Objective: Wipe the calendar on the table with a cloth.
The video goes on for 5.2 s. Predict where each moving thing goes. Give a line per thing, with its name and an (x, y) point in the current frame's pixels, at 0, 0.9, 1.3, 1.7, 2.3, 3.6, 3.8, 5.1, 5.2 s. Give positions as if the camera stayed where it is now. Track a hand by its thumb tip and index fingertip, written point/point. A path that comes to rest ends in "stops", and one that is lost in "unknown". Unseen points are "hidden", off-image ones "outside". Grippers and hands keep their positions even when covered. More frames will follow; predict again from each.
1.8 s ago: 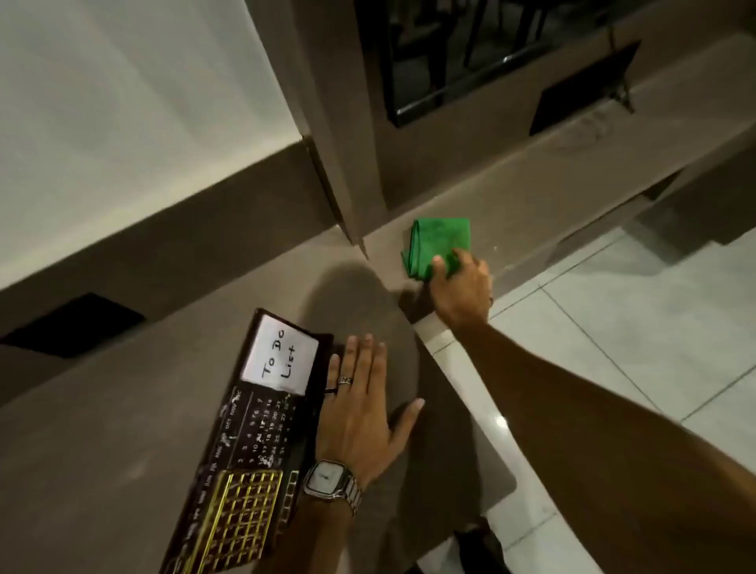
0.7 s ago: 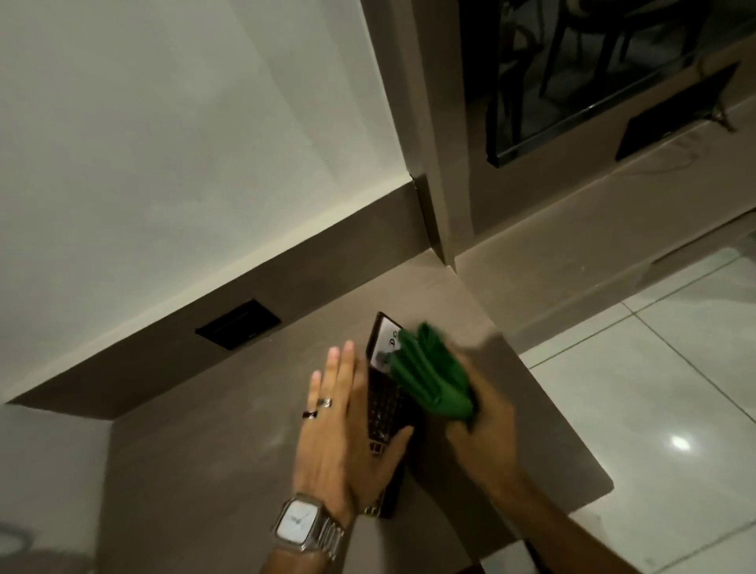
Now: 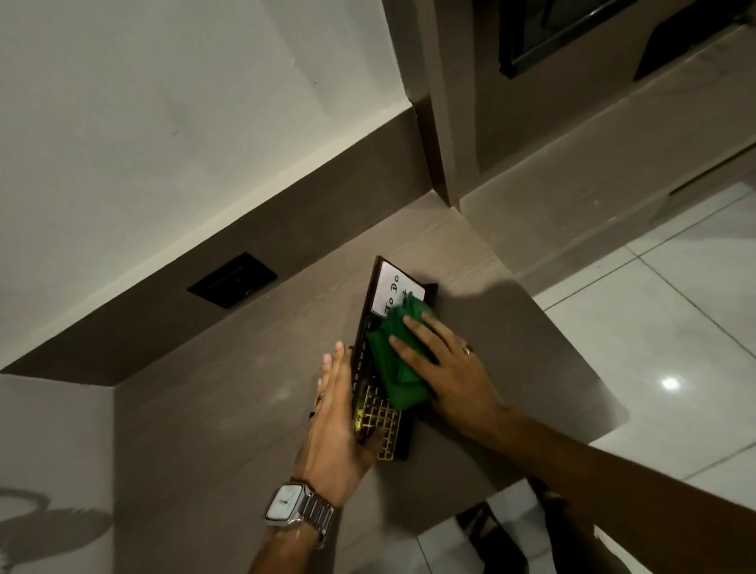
green cloth: (403, 355) (408, 388) (407, 372) (412, 324) (398, 414) (397, 428) (440, 301) (422, 290) (407, 341)
left hand: (381, 434)/(343, 347) (385, 434)/(345, 344) (385, 429)/(343, 342) (383, 426)/(342, 343) (382, 433)/(343, 340) (396, 406)/(353, 342) (377, 422)/(335, 344) stops
right hand: (412, 387)/(393, 332) (416, 421)/(394, 366) (421, 404)/(401, 348) (437, 350)/(422, 296) (421, 458)/(390, 398) (424, 456)/(402, 421) (435, 322)/(450, 313) (440, 321)/(441, 289) (425, 366)/(413, 325)

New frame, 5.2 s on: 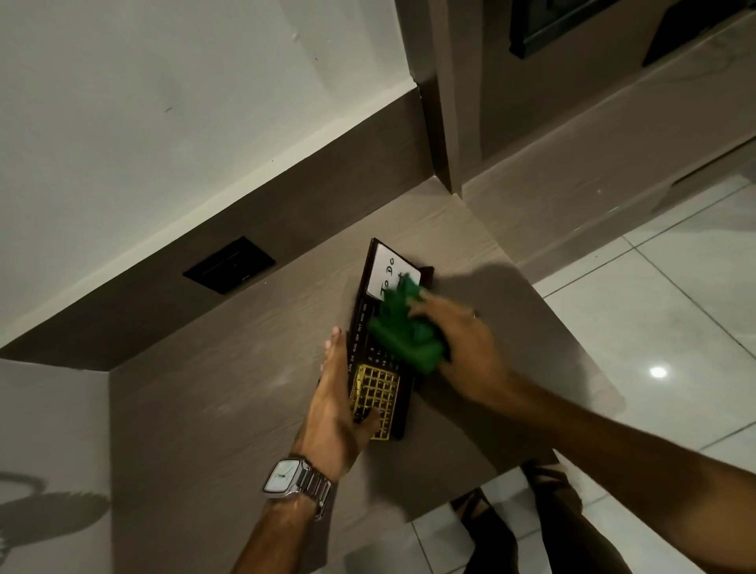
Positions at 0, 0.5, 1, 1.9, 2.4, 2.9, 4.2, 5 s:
green cloth: (409, 329) (428, 324) (425, 286) (427, 289) (428, 278) (425, 325) (375, 359) (403, 379)
left hand: (378, 411)/(337, 331) (380, 408)/(340, 322) (382, 408)/(346, 323) (378, 411)/(341, 328) (379, 411)/(344, 323) (381, 408)/(346, 320) (380, 411)/(350, 333) (377, 416)/(350, 321)
right hand: (426, 354)/(414, 313) (438, 329)/(417, 297) (440, 309)/(429, 271) (442, 321)/(423, 293) (437, 289)/(429, 277) (444, 355)/(418, 339) (395, 373)/(362, 339) (406, 418)/(393, 355)

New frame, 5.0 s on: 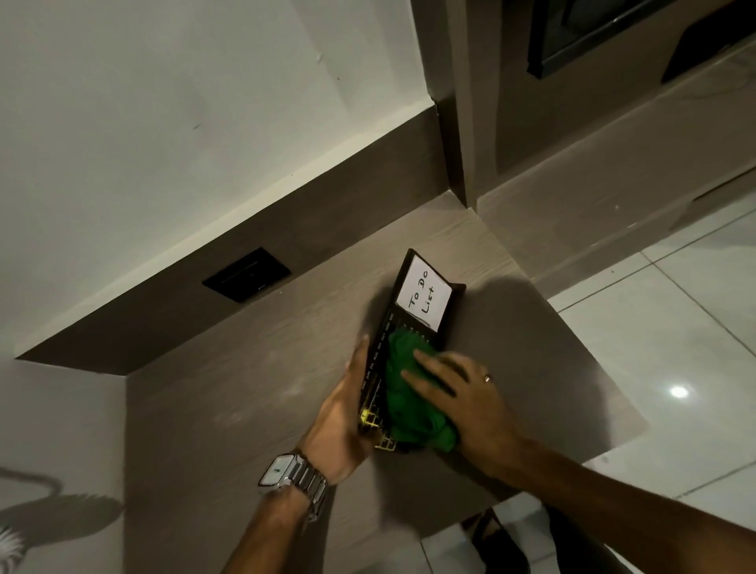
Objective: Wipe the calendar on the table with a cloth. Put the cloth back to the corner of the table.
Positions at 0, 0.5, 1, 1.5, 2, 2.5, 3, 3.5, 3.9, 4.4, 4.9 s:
green cloth: (416, 393) (395, 391) (406, 448) (381, 415) (377, 397) (398, 344) (423, 366) (444, 452) (568, 250) (528, 231) (530, 228)
brown desk calendar with to-do note: (406, 346) (405, 344) (405, 350) (399, 347) (398, 344) (394, 351) (393, 349) (395, 349) (391, 355) stops
left hand: (390, 430)/(364, 334) (395, 380)/(410, 382) (407, 389)/(389, 347) (370, 442)/(353, 375) (361, 449)/(363, 407) (377, 441)/(366, 379) (377, 442)/(359, 372) (391, 437)/(326, 362) (528, 370)/(477, 306) (545, 375)/(510, 319) (546, 375)/(510, 318)
right hand: (418, 433)/(406, 369) (399, 429)/(385, 377) (425, 462)/(393, 429) (404, 443)/(374, 397) (393, 421)/(366, 387) (410, 376)/(391, 335) (435, 394)/(415, 357) (467, 469)/(427, 438) (579, 276)/(579, 239) (546, 268)/(534, 220) (537, 259)/(529, 217)

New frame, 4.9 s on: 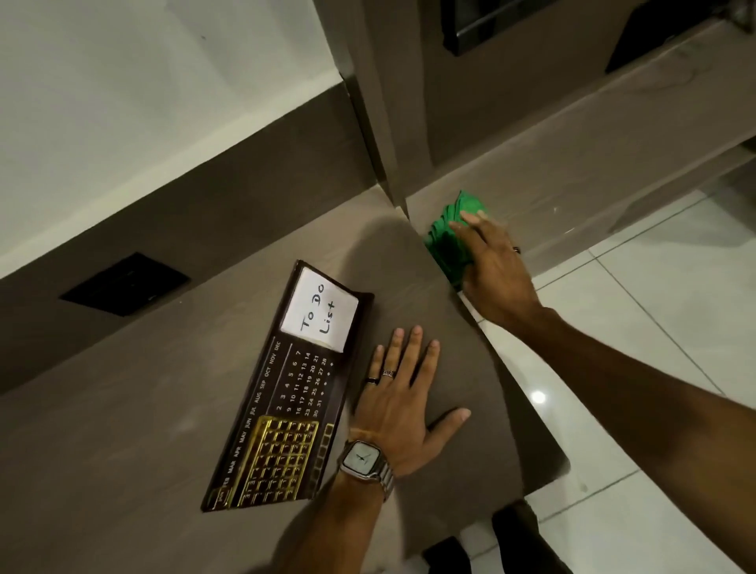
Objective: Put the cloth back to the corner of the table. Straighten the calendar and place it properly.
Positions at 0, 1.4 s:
green cloth: (454, 237) (404, 268)
brown desk calendar with to-do note: (292, 388) (215, 369)
left hand: (466, 408)/(433, 338) (153, 417)/(93, 375)
right hand: (466, 269)/(458, 221) (284, 320)/(287, 314)

